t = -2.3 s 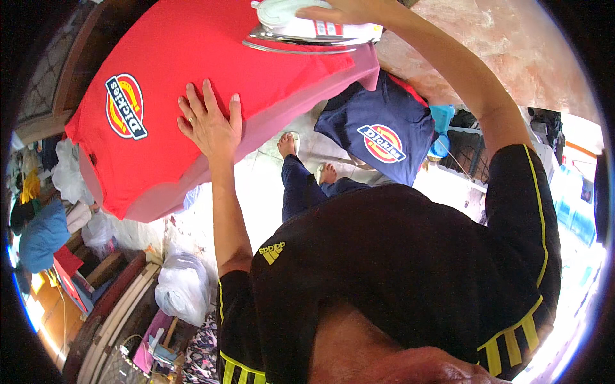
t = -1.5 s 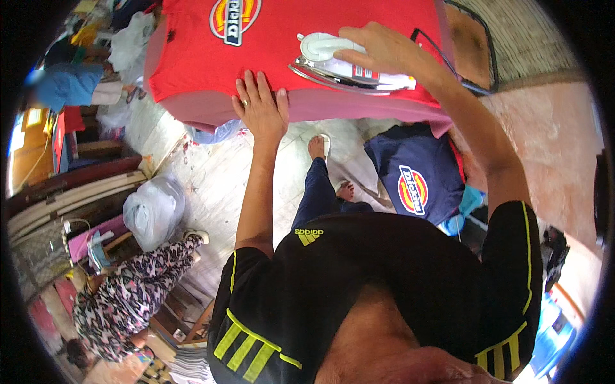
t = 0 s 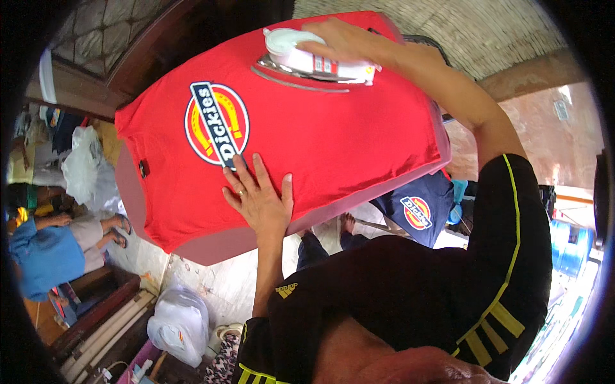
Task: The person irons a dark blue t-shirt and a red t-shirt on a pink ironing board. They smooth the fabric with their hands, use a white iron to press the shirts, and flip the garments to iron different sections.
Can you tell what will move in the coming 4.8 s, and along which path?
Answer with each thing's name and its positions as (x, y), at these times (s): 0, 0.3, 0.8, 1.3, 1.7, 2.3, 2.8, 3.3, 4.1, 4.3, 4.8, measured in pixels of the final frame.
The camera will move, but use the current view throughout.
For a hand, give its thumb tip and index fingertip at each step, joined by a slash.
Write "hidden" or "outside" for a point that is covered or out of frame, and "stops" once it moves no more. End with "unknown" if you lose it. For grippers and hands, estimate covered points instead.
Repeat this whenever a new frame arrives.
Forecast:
white clothes iron: (315, 61) (377, 37) (400, 147) (390, 59) (341, 90) (338, 196) (309, 224) (241, 229) (189, 232) (217, 222) (290, 225)
left hand: (287, 176)/(255, 154) (346, 177)/(320, 146) (332, 170)/(308, 148) (339, 171)/(312, 150) (347, 189)/(324, 169) (275, 220)/(266, 226) (209, 230)/(200, 232) (156, 214)/(159, 219) (158, 237)/(160, 232) (162, 224)/(159, 225) (158, 222)/(156, 227)
right hand: (301, 44)/(306, 34) (366, 18)/(368, 14) (403, 151)/(400, 133) (385, 46)/(382, 36) (324, 71)/(331, 64) (332, 189)/(339, 172) (299, 220)/(306, 199) (228, 229)/(235, 207) (168, 234)/(178, 213) (197, 225)/(204, 204) (281, 224)/(289, 204)

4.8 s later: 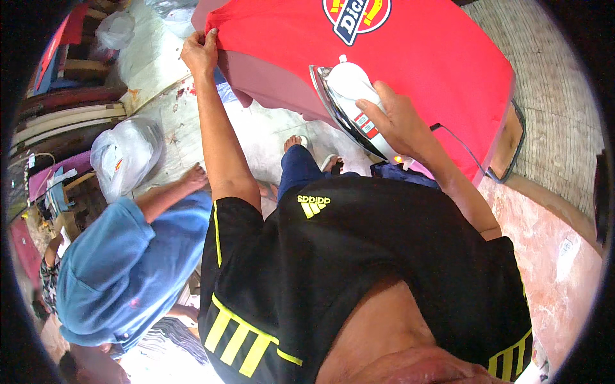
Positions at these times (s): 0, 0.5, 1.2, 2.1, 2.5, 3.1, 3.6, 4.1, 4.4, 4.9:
white clothes iron: (356, 110) (265, 51) (315, 59) (385, 105) (418, 62) (447, 132) (457, 125) (479, 161) (448, 146) (478, 57)
left hand: (216, 29)/(207, 35) (216, 43)/(211, 39) (234, 21)/(234, 18) (320, 48)/(308, 21) (361, 91)/(364, 52) (381, 119)/(396, 85) (386, 125)/(400, 90) (385, 119)/(395, 82) (380, 122)/(380, 78) (376, 125)/(379, 84)
right hand: (356, 100)/(367, 97) (255, 40)/(277, 38) (304, 51)/(319, 47) (391, 102)/(401, 105) (428, 41)/(439, 47) (468, 125)/(460, 131) (465, 118)/(468, 114) (483, 168)/(486, 159) (443, 160)/(448, 142) (485, 38)/(485, 36)

